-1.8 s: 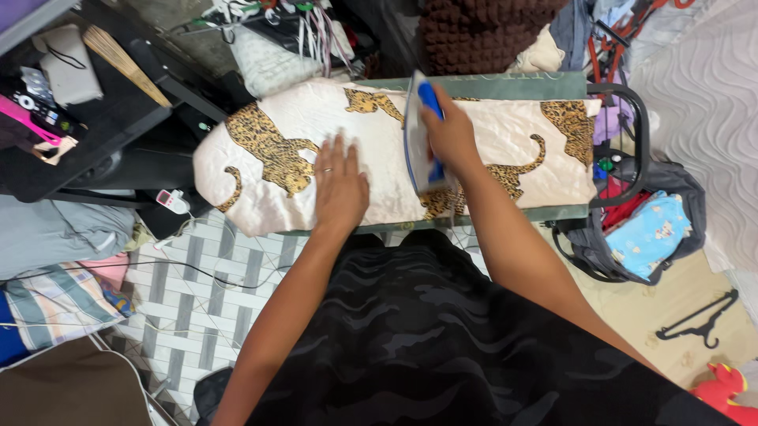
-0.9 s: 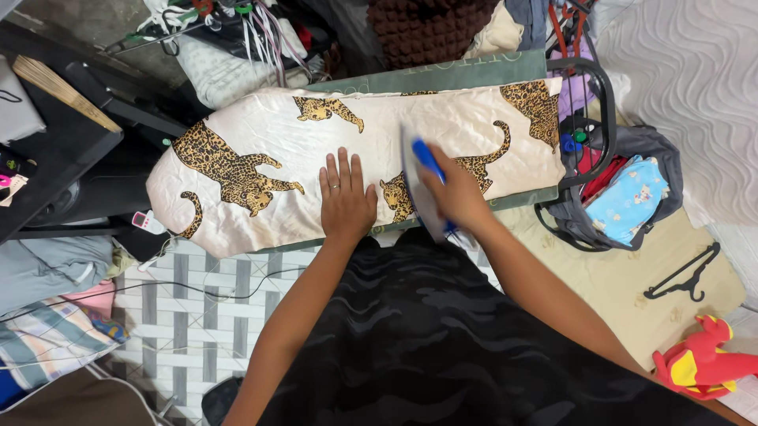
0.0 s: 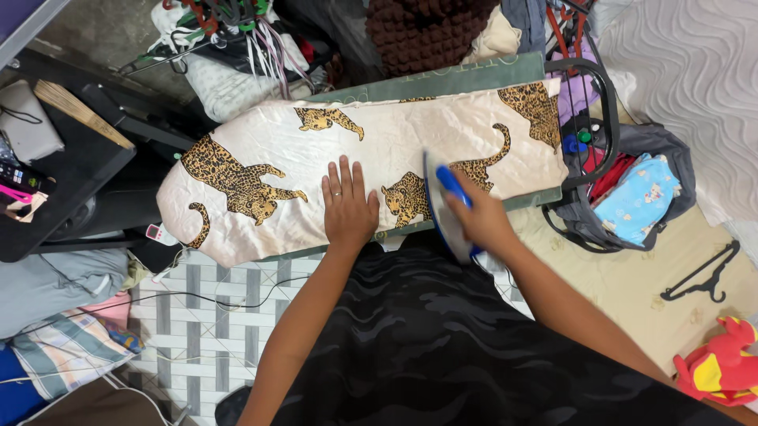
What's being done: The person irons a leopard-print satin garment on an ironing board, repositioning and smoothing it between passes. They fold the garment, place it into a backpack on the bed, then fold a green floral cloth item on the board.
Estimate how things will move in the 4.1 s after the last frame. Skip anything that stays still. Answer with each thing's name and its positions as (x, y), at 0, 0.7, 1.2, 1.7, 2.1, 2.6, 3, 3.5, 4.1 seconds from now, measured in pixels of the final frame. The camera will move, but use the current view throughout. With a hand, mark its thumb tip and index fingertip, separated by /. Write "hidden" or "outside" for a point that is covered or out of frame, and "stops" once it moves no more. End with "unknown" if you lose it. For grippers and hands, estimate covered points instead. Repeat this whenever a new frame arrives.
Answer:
blue and white clothes iron: (450, 209) (464, 198) (460, 162) (476, 131) (498, 203) (503, 156) (514, 137) (518, 194) (526, 196)
left hand: (373, 193)/(353, 164) (374, 191)/(355, 162) (365, 190)/(347, 160) (434, 186)/(415, 153) stops
right hand: (445, 195)/(452, 166) (464, 187)/(469, 159) (458, 151)/(461, 118) (473, 108)/(481, 76) (498, 193)/(503, 161) (503, 144)/(510, 113) (515, 116)/(522, 85) (519, 188)/(524, 157) (526, 187)/(528, 155)

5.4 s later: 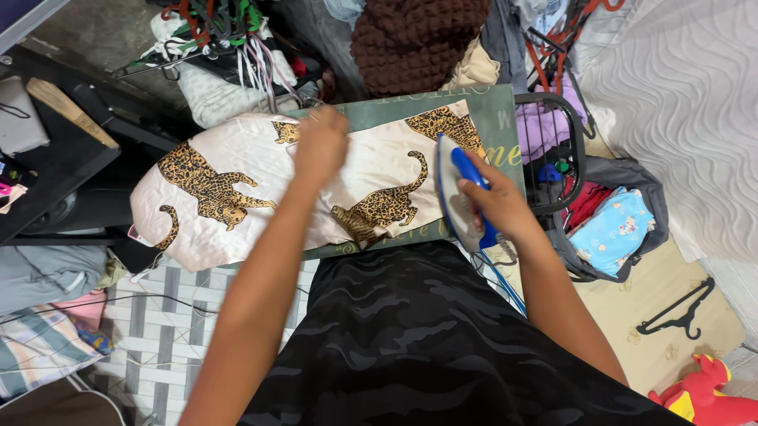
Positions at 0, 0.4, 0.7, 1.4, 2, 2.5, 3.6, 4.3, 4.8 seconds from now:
blue and white clothes iron: (462, 193) (459, 186) (412, 211) (402, 232) (402, 197) (409, 157) (469, 226) (475, 210) (488, 173)
leopard-print satin pants: (317, 189) (296, 193) (292, 187) stops
left hand: (344, 138)/(343, 126) (361, 245)/(381, 202) (349, 215)/(335, 179) (332, 214)/(319, 183) (339, 210)/(325, 180) (339, 209)/(327, 181) (399, 194)/(379, 164) stops
right hand: (461, 186)/(466, 152) (458, 181)/(462, 146) (406, 209)/(407, 172) (399, 231)/(400, 199) (399, 190)/(402, 159) (401, 147)/(405, 118) (465, 223)/(466, 190) (472, 205)/(473, 175) (485, 168)/(492, 133)

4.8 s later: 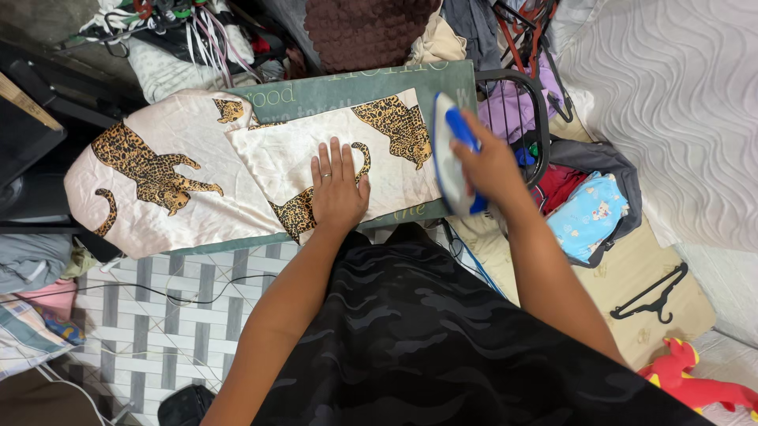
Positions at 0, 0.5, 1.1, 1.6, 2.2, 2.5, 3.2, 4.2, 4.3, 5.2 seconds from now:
blue and white clothes iron: (456, 155) (423, 145) (430, 142) (435, 138) (462, 157) (424, 194) (419, 117) (426, 195) (426, 177) (476, 177)
leopard-print satin pants: (253, 168) (253, 168) (253, 168) (253, 168) (253, 168) (253, 168) (253, 168) (253, 168) (253, 168) (268, 173)
left hand: (364, 178)/(343, 145) (365, 177)/(344, 146) (366, 178)/(345, 146) (366, 178)/(345, 146) (365, 178)/(344, 145) (364, 177)/(343, 145) (365, 178)/(344, 147) (364, 177)/(344, 145) (365, 178)/(343, 146) (380, 179)/(373, 151)
right hand: (452, 149)/(460, 114) (413, 128)/(417, 99) (423, 127)/(429, 98) (428, 124)/(435, 95) (455, 145)/(465, 115) (418, 187)/(419, 154) (411, 92)/(415, 67) (419, 186)/(423, 154) (419, 166)/(425, 137) (474, 162)/(481, 145)

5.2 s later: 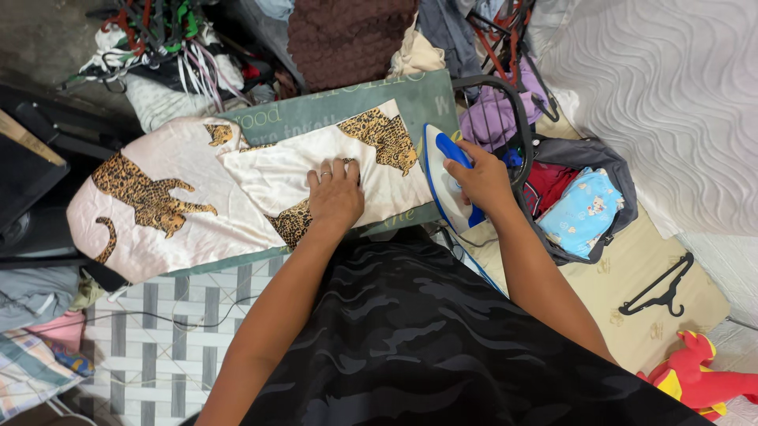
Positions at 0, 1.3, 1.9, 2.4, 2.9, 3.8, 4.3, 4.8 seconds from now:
blue and white clothes iron: (450, 179) (493, 140) (480, 143) stops
leopard-print satin pants: (251, 192) (257, 188) (251, 193) (266, 190) (252, 188) (248, 189) (249, 192) (277, 196)
left hand: (361, 188)/(352, 162) (414, 153)/(413, 121) (264, 198)/(258, 181) (265, 196)/(260, 178) (246, 235)/(240, 218) (271, 246)/(274, 239) (270, 242)/(271, 227) (116, 260)/(112, 269)
right hand: (447, 165)/(453, 148) (489, 118)/(501, 93) (384, 131)/(379, 98) (455, 101)/(454, 89) (315, 185)/(305, 170) (344, 127)/(348, 118) (328, 133)/(326, 111) (236, 142)/(232, 119)

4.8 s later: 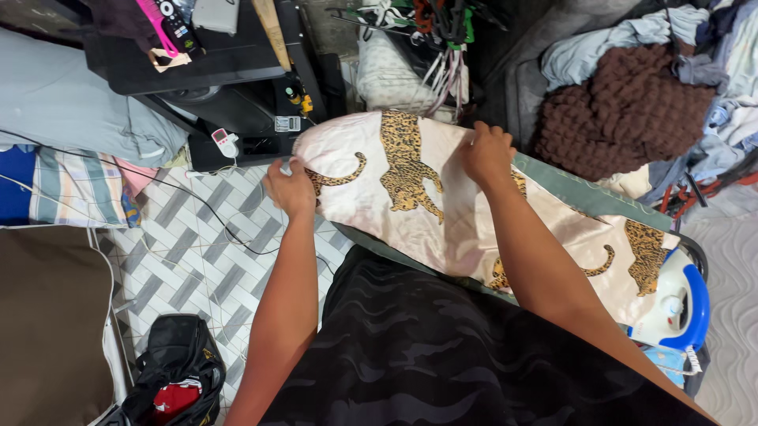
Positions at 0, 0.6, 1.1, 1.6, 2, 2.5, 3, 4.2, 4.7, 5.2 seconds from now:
leopard-print satin pants: (468, 213) (474, 215) (471, 223) (488, 216) (494, 211) (498, 214) (547, 228) (483, 199) (480, 198) (491, 207)
left hand: (293, 161)/(279, 163) (285, 154)/(280, 147) (302, 212)/(298, 208) (361, 158)/(339, 151) (373, 140)/(366, 145) (369, 151)/(378, 134) (440, 155)/(453, 131) (337, 166)/(307, 132) (425, 202)/(430, 190) (418, 222)/(425, 214)
right hand: (466, 145)/(477, 124) (493, 131)/(501, 131) (527, 217)/(531, 215) (501, 151)/(509, 144) (504, 145)/(511, 157) (523, 159)/(519, 138) (604, 204)/(611, 194) (525, 187)/(534, 163) (526, 148)/(527, 146) (563, 209)/(563, 207)

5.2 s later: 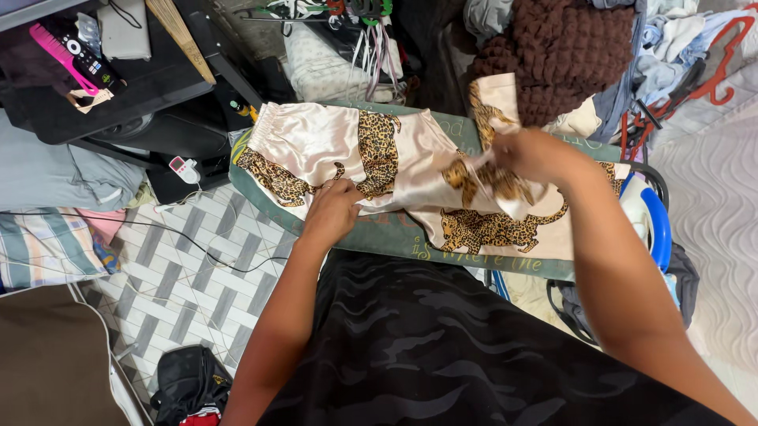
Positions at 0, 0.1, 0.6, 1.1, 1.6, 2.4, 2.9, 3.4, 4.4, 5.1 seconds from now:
leopard-print satin pants: (424, 175) (427, 175) (426, 174) (408, 165) (388, 150) (444, 160) (436, 158) (434, 163) (425, 164) (445, 162)
left hand: (357, 207)/(362, 198) (363, 213)/(367, 194) (269, 158)/(249, 147) (458, 227)/(460, 181) (361, 133)/(349, 116) (341, 129)/(333, 111) (363, 158)/(342, 149) (405, 196)/(407, 187) (271, 171)/(230, 157) (284, 152)/(285, 157)
right hand: (493, 161)/(494, 158) (492, 149)/(494, 133) (533, 219)/(551, 210) (507, 174)/(513, 169) (530, 165)/(545, 168) (643, 185)/(643, 187) (437, 191)/(441, 182) (483, 214)/(481, 207) (409, 183)/(423, 146) (553, 194)/(552, 191)

